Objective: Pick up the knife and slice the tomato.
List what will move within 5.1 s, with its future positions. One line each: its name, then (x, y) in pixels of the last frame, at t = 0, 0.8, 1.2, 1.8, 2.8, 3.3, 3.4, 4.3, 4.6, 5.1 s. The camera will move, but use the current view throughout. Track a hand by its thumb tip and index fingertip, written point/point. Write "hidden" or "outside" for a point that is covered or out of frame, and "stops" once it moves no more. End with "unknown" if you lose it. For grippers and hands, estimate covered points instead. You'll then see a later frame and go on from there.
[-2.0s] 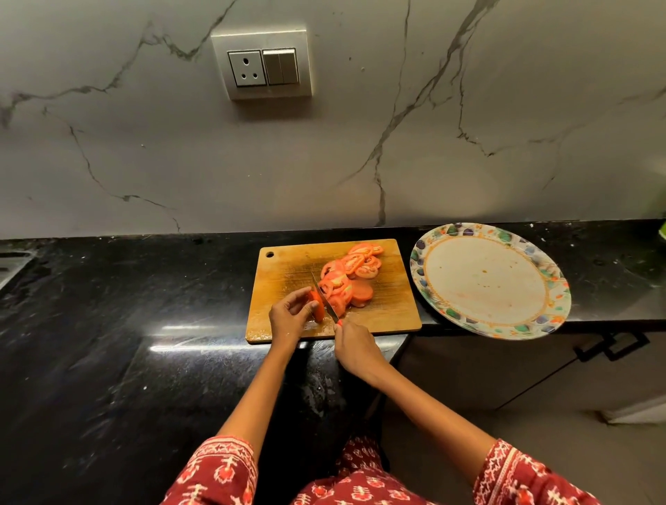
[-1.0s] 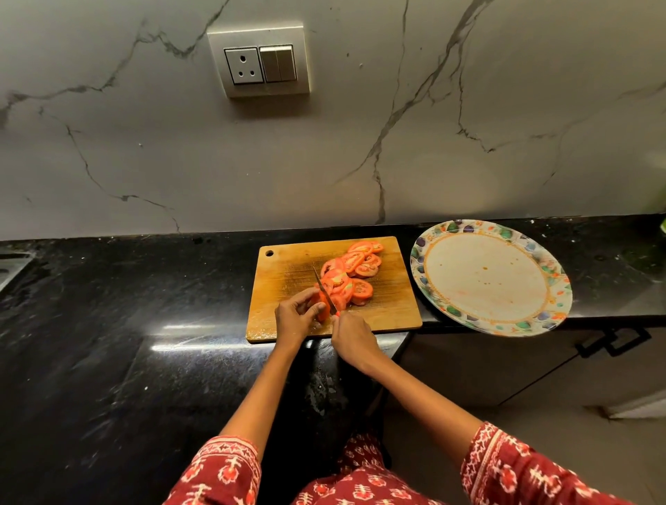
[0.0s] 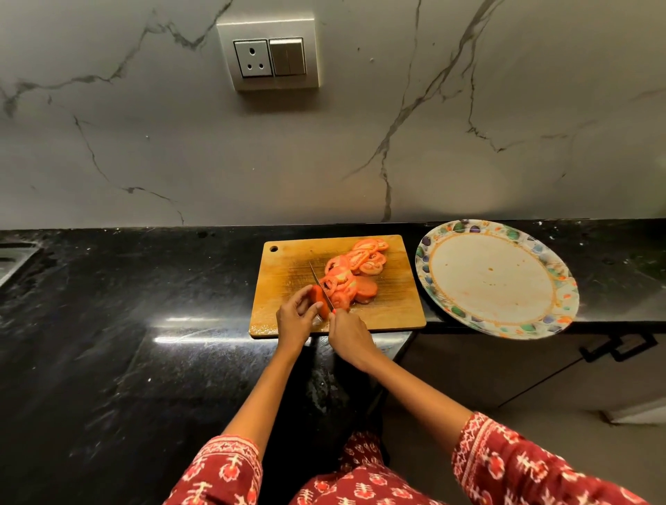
red-handled knife: (327, 299) (328, 302) (331, 311) (328, 309) (337, 300) (345, 310) (340, 314) (336, 296) (333, 303) (328, 310)
thick tomato end piece: (319, 302) (319, 304) (319, 305) (320, 302) (305, 298) (299, 301) (297, 301) (285, 308) (291, 309) (297, 306)
left hand: (320, 307)/(310, 286) (320, 305)/(320, 301) (318, 309)/(321, 304) (319, 309)/(323, 304) (300, 299)/(300, 297) (294, 302)/(293, 297) (291, 301)/(291, 296) (293, 326)/(279, 294) (292, 321)/(293, 295) (299, 322)/(295, 290)
right hand: (330, 312)/(332, 322) (334, 316)/(336, 322) (337, 325)/(339, 329) (332, 318)/(333, 330) (345, 318)/(346, 326) (354, 319)/(359, 322) (350, 324)/(356, 325) (342, 307)/(347, 323) (338, 313)/(344, 329) (333, 319)/(330, 328)

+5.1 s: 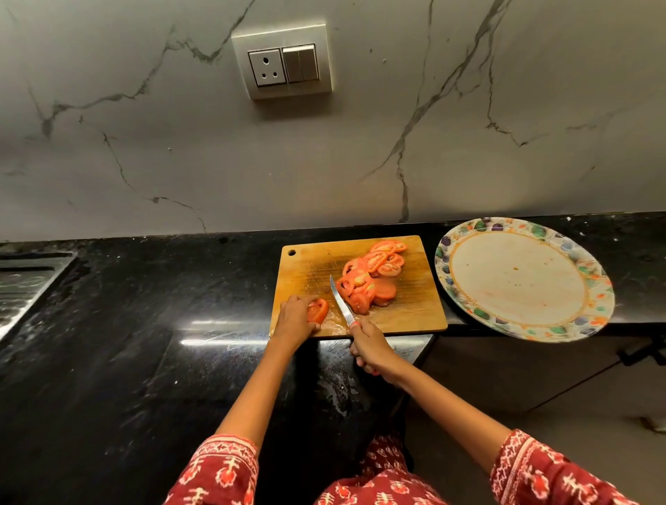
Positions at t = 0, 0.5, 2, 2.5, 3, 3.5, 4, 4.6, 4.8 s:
red-handled knife: (348, 314) (340, 325) (333, 319) (334, 325) (330, 321) (332, 327) (329, 309) (326, 315) (325, 308)
left hand: (319, 327)/(315, 295) (316, 319)/(314, 292) (313, 312)/(310, 298) (313, 312)/(308, 302) (311, 323)/(306, 297) (322, 324)/(310, 300) (319, 303)/(313, 298) (313, 299)/(319, 306) (315, 303)/(321, 309)
right hand: (353, 323)/(350, 333) (346, 335)/(341, 350) (337, 328)/(332, 347) (338, 333)/(334, 352) (334, 331)/(330, 346) (336, 337)/(332, 357) (337, 324)/(339, 327) stops

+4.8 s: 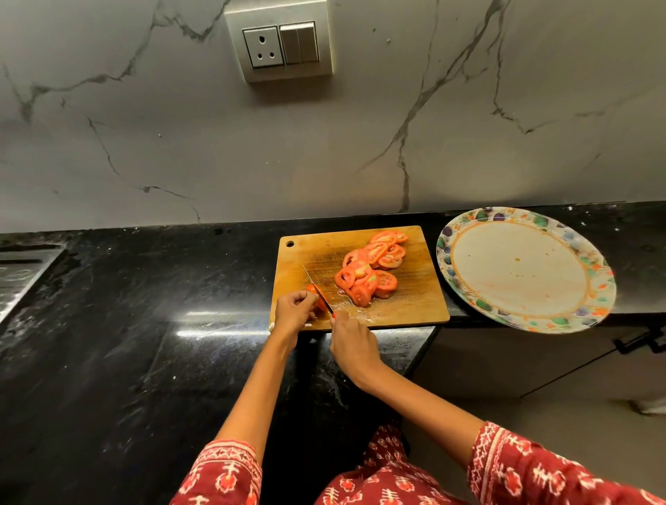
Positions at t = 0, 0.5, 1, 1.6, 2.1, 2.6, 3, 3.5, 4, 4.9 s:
red-handled knife: (326, 303) (327, 313) (328, 312) (332, 313) (342, 323) (350, 297) (350, 293) (364, 279) (395, 278) (410, 259)
thick tomato end piece: (314, 298) (314, 295) (313, 293) (317, 296) (302, 302) (311, 294) (314, 286) (328, 292) (332, 289) (331, 273)
left hand: (315, 297)/(322, 304) (312, 295)/(316, 301) (313, 293)/(318, 295) (316, 290)/(323, 296) (288, 310)/(291, 310) (322, 309)/(303, 276) (315, 287)/(314, 281) (335, 309)/(315, 276) (350, 303)/(327, 276) (344, 290)/(332, 269)
right hand: (338, 320)/(338, 318) (339, 330)/(340, 328) (341, 330)/(341, 330) (343, 328)/(345, 330) (355, 336)/(355, 331) (359, 309)/(363, 314) (358, 306)/(362, 315) (368, 292)/(368, 304) (385, 302)/(404, 301) (417, 269)/(421, 278)

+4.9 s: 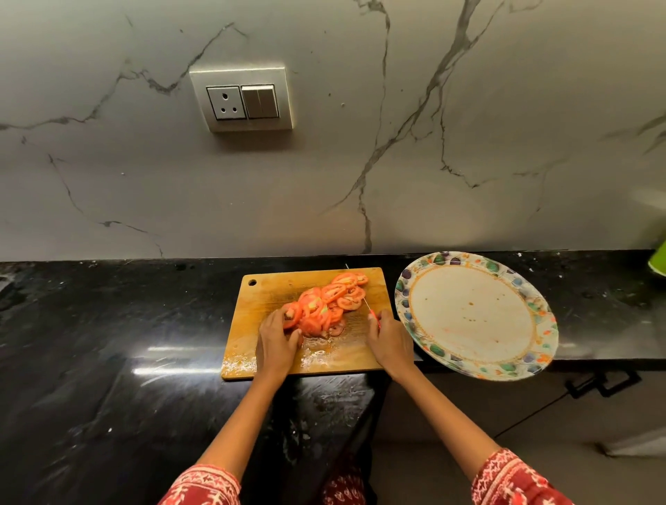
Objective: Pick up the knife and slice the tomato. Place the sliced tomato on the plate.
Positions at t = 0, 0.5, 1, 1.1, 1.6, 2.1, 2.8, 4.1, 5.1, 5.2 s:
red-handled knife: (366, 303) (316, 320) (242, 359) (229, 352) (206, 344) (222, 326) stops
thick tomato end piece: (290, 314) (294, 316) (294, 316) (294, 316) (294, 316) (294, 316) (294, 316) (315, 302) (386, 327) (382, 328)
left hand: (301, 333)/(290, 311) (246, 360)/(243, 347) (179, 380)/(181, 366) (166, 386)/(169, 373) (146, 366)/(152, 352) (148, 354)/(155, 346) (231, 340)/(235, 336) (320, 303)/(323, 296) (385, 326)/(372, 318) (379, 324)/(368, 313)
right hand: (372, 313)/(377, 322) (330, 340)/(330, 345) (244, 371)/(251, 366) (227, 367)/(234, 364) (188, 354)/(182, 360) (209, 344)/(213, 342) (304, 321)/(311, 330) (350, 281)/(350, 287) (394, 318)/(390, 307) (394, 319)/(393, 311)

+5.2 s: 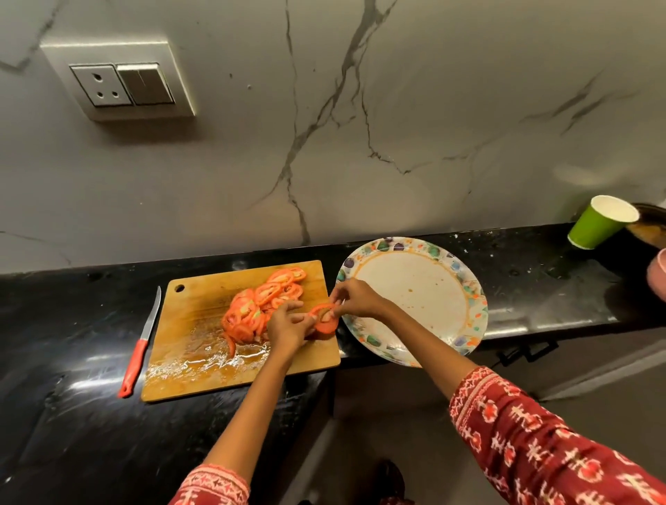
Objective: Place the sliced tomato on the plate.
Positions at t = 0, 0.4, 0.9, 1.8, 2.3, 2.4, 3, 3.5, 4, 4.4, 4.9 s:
thick tomato end piece: (324, 320) (396, 292) (474, 288) stops
round tomato slice: hidden hidden hidden hidden (286, 276) (284, 276) (283, 265) (241, 284) (228, 297) (228, 303) (303, 285)
round tomato slice: hidden hidden hidden hidden hidden hidden (258, 288) (258, 288) (269, 288) (269, 288) (344, 271)
left hand: (315, 319)/(305, 309) (372, 301)/(364, 284) (441, 310)/(438, 284) (314, 296)/(319, 283) (211, 332)/(215, 316) (206, 329)/(213, 314) (213, 300)/(215, 286) (227, 287)/(233, 281) (215, 297)/(219, 295) (212, 303)/(218, 297) (288, 283)/(293, 279)
right hand: (331, 313)/(331, 304) (405, 291)/(404, 289) (480, 285)/(490, 288) (407, 279)/(415, 270) (295, 281)/(301, 275) (293, 276)/(300, 271) (292, 255)/(293, 263) (242, 266)/(242, 272) (273, 285)/(284, 285) (273, 282)/(276, 281) (355, 266)/(355, 265)

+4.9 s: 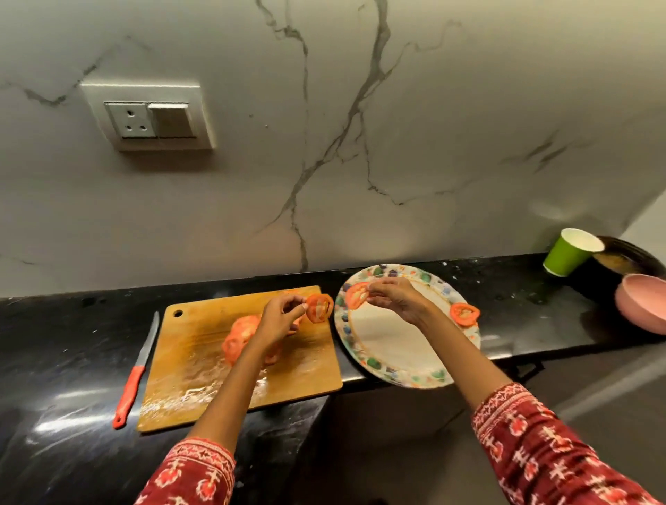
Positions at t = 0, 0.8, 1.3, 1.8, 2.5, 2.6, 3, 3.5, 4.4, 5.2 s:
round tomato slice: (318, 307) (413, 318) (425, 312) (444, 314) (443, 313) (441, 312) (447, 314) (460, 311) stops
round tomato slice: (357, 295) (444, 337) (473, 305) (472, 314) (475, 309) (474, 307) (469, 308) (474, 308) stops
left hand: (304, 305)/(309, 301) (401, 312)/(404, 311) (414, 306)/(415, 305) (433, 306)/(432, 303) (432, 304)/(432, 302) (430, 303)/(431, 301) (437, 304)/(437, 303) (462, 295)/(452, 285) (471, 320)/(459, 292) (468, 320)/(455, 292)
right hand: (368, 290)/(368, 289) (440, 329)/(438, 314) (482, 305)/(486, 306) (488, 310)/(492, 309) (475, 315)/(476, 292) (473, 311)/(473, 287) (473, 320)/(471, 286) (475, 321)/(471, 291) (482, 323)/(472, 286) (476, 324)/(470, 284)

